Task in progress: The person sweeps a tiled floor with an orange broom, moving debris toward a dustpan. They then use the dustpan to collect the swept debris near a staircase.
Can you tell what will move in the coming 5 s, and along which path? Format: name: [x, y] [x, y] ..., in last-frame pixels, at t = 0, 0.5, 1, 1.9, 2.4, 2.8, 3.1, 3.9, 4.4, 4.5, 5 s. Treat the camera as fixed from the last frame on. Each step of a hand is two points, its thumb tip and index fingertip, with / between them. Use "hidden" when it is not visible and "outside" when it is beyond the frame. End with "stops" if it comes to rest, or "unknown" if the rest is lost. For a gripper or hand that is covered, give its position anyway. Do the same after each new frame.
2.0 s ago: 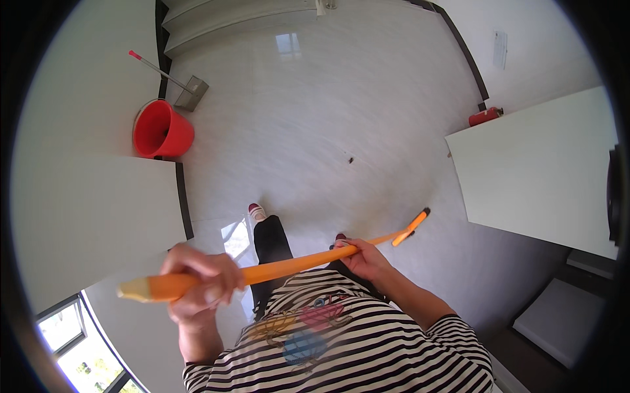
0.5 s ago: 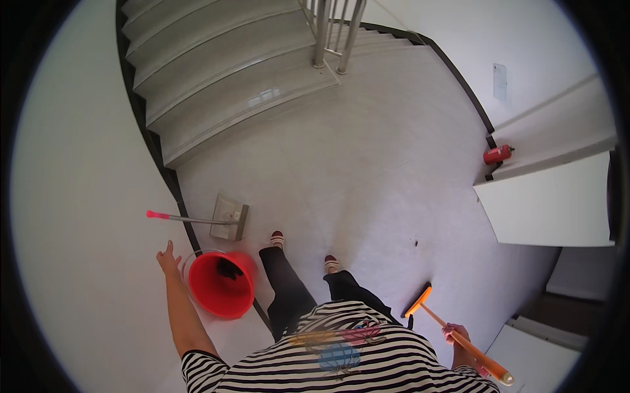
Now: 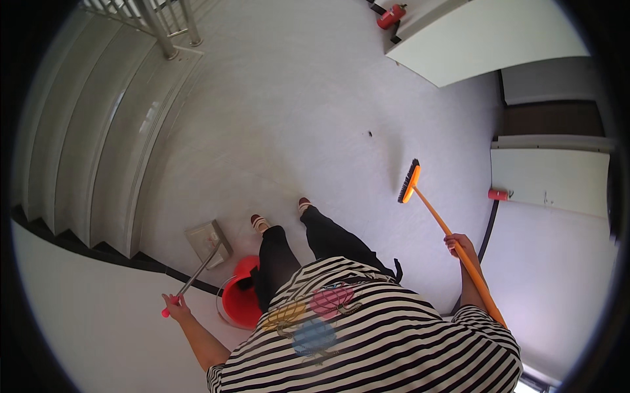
orange broom: [445, 229] [426, 240] [425, 192] [430, 138] [408, 108] [411, 152] [371, 90] [376, 160] [320, 41] [335, 40] [376, 99]
gray dustpan with pink-tipped long handle: [210, 247] [194, 223] [223, 105] [319, 72] [322, 77] [319, 80] [319, 81] [309, 67] [308, 66] [306, 66] [298, 49]
left hand: [161, 295]/[167, 295] [131, 226]/[139, 232] [197, 74]/[194, 80] [335, 35]/[334, 30] [356, 43]/[353, 39] [357, 54]/[354, 50] [357, 56]/[355, 53] [341, 32]/[340, 28] [331, 30]/[331, 26] [326, 23]/[327, 19] [316, 11]/[316, 7]
right hand: [449, 235]/[448, 237] [424, 244]/[425, 246] [430, 200]/[427, 200] [426, 133]/[428, 138] [406, 107]/[407, 120] [408, 146]/[409, 155] [369, 83]/[369, 97] [369, 152]/[373, 165] [315, 37]/[315, 55] [331, 34]/[332, 50] [368, 97]/[374, 107]

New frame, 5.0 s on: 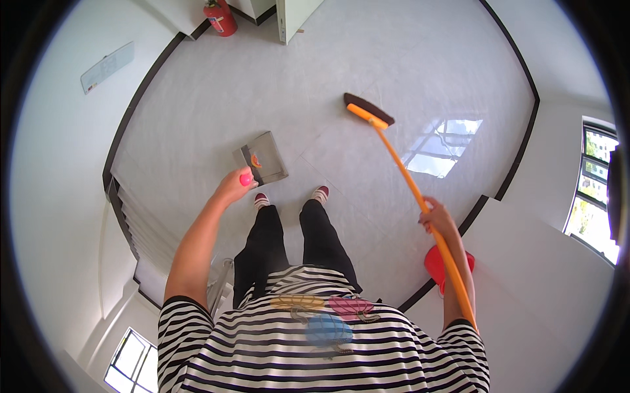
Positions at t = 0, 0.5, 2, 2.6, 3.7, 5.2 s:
orange broom: [417, 195] [329, 237] [321, 98] [215, 184] [182, 146] [146, 123]
gray dustpan with pink-tipped long handle: [261, 160] [230, 168] [168, 188] [157, 199] [140, 226] [96, 189]
left hand: [256, 185]/[245, 181] [234, 188]/[224, 186] [166, 207]/[163, 208] [158, 211]/[155, 213] [138, 234]/[137, 235] [91, 228]/[91, 230]
right hand: [422, 219]/[421, 199] [366, 298]/[362, 265] [330, 114]/[329, 97] [253, 232]/[246, 194] [198, 171]/[196, 142] [140, 139]/[155, 122]

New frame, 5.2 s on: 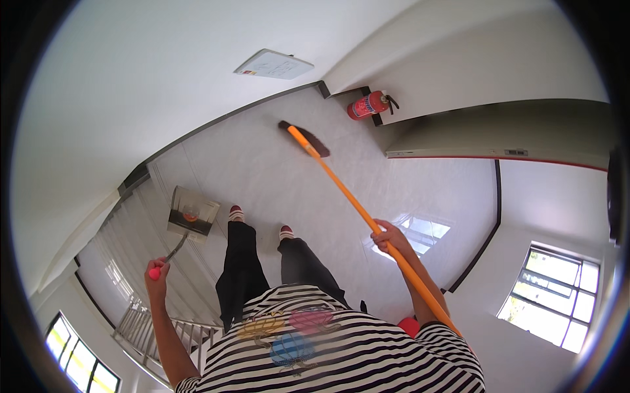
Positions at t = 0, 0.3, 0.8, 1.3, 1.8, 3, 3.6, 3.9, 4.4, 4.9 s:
orange broom: [368, 219] [385, 207] [349, 166] [264, 265] [331, 278] [296, 235] [309, 182] [249, 239] [218, 223] [203, 289]
gray dustpan with pink-tipped long handle: [192, 214] [192, 194] [175, 181] [154, 183] [161, 192] [154, 185] [155, 189] [143, 196] [123, 208] [132, 214]
left hand: [167, 266]/[163, 267] [156, 242]/[152, 243] [140, 233]/[136, 233] [113, 222]/[110, 220] [106, 220]/[104, 217] [105, 227]/[103, 227] [96, 221]/[95, 222] [90, 221]/[90, 221] [94, 231]/[94, 230] [107, 234]/[105, 232]
right hand: [376, 239]/[373, 222] [402, 248]/[399, 226] [352, 183]/[351, 166] [283, 316]/[282, 284] [325, 289]/[333, 275] [320, 277]/[316, 252] [307, 196]/[312, 176] [255, 274]/[259, 247] [222, 261]/[228, 235] [214, 340]/[217, 314]

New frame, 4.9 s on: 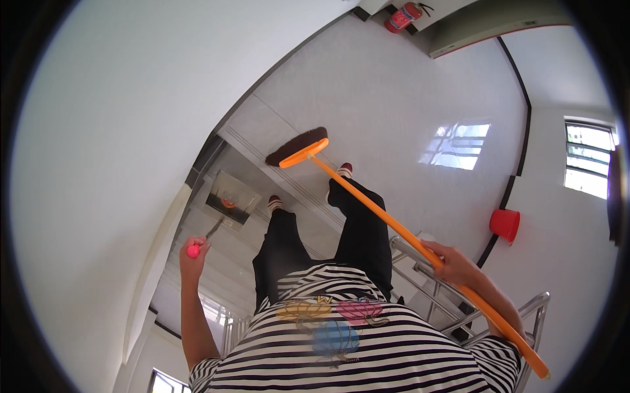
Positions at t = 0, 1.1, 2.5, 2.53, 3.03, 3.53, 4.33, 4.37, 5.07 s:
orange broom: [393, 223] [464, 234] [400, 240] [392, 246] [381, 270] [371, 190] [394, 204] [388, 198] [398, 220]
gray dustpan with pink-tipped long handle: [231, 199] [271, 203] [254, 213] [254, 213] [257, 211] [250, 204] [242, 205] [242, 204] [232, 209]
left hand: [206, 246]/[202, 245] [220, 247]/[217, 245] [231, 240]/[226, 240] [231, 240]/[226, 239] [235, 233]/[231, 232] [222, 220]/[219, 220] [214, 209]/[211, 212] [212, 210]/[209, 213] [201, 214]/[200, 218]
right hand: [436, 271]/[424, 240] [465, 257]/[466, 237] [412, 280]/[408, 253] [408, 288]/[403, 261] [412, 325]/[406, 295] [379, 216]/[372, 189] [408, 242]/[402, 214] [401, 234]/[394, 207] [422, 262]/[416, 233]

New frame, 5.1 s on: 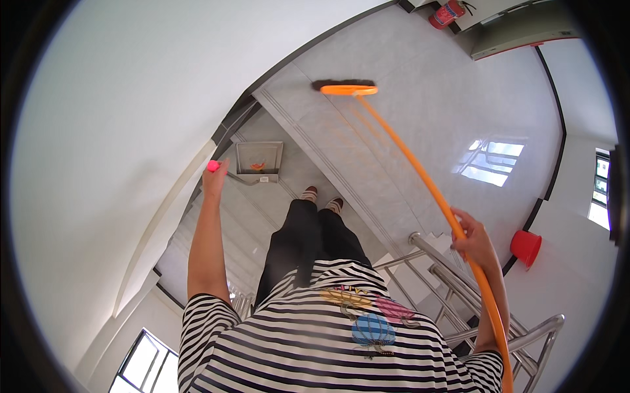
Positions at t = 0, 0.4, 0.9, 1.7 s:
orange broom: [434, 191] [358, 216] [419, 175] [419, 243]
gray dustpan with pink-tipped long handle: [259, 162] [270, 156] [267, 154] [276, 153]
left hand: [226, 160]/[224, 165] [235, 155]/[232, 161] [244, 147]/[241, 150] [241, 150]/[234, 143]
right hand: [453, 241]/[450, 208] [386, 261]/[376, 228] [440, 225]/[435, 193] [442, 321]/[443, 282]

